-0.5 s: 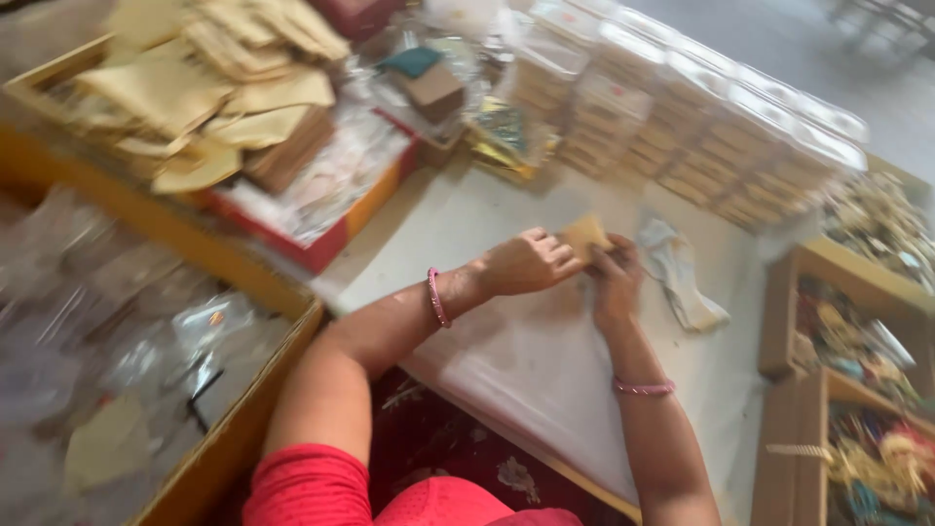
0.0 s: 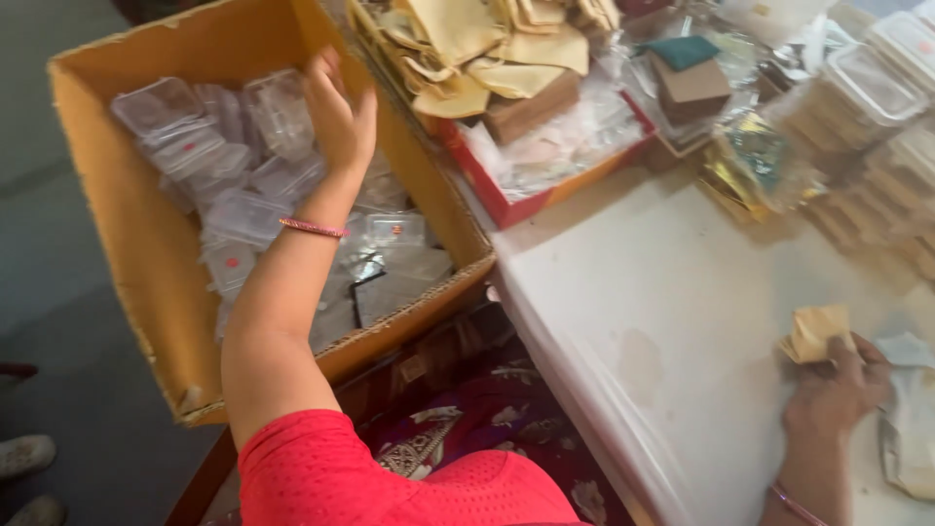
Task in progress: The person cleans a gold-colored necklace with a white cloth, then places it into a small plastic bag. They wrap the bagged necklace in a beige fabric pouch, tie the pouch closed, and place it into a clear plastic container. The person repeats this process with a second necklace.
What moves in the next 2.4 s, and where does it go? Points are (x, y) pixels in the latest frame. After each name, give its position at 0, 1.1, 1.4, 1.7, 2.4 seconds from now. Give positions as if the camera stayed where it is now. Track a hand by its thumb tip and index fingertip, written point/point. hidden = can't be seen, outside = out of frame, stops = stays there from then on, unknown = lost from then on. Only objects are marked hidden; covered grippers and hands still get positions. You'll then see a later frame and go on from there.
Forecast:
folded beige fabric pouch: (818, 332) (800, 352) (813, 355) (880, 362) (843, 352)
clear plastic container with red sticker: hidden (644, 201) (810, 285) (827, 314) (860, 347)
left hand: (372, 83)/(343, 56) (568, 204)/(637, 149) (785, 281)/(804, 250) (812, 303)/(815, 296) (825, 359)/(830, 327)
right hand: (834, 345)/(851, 335) (824, 361)/(841, 352) (834, 369)/(854, 365) (874, 377)/(913, 388) (836, 365)/(849, 378)

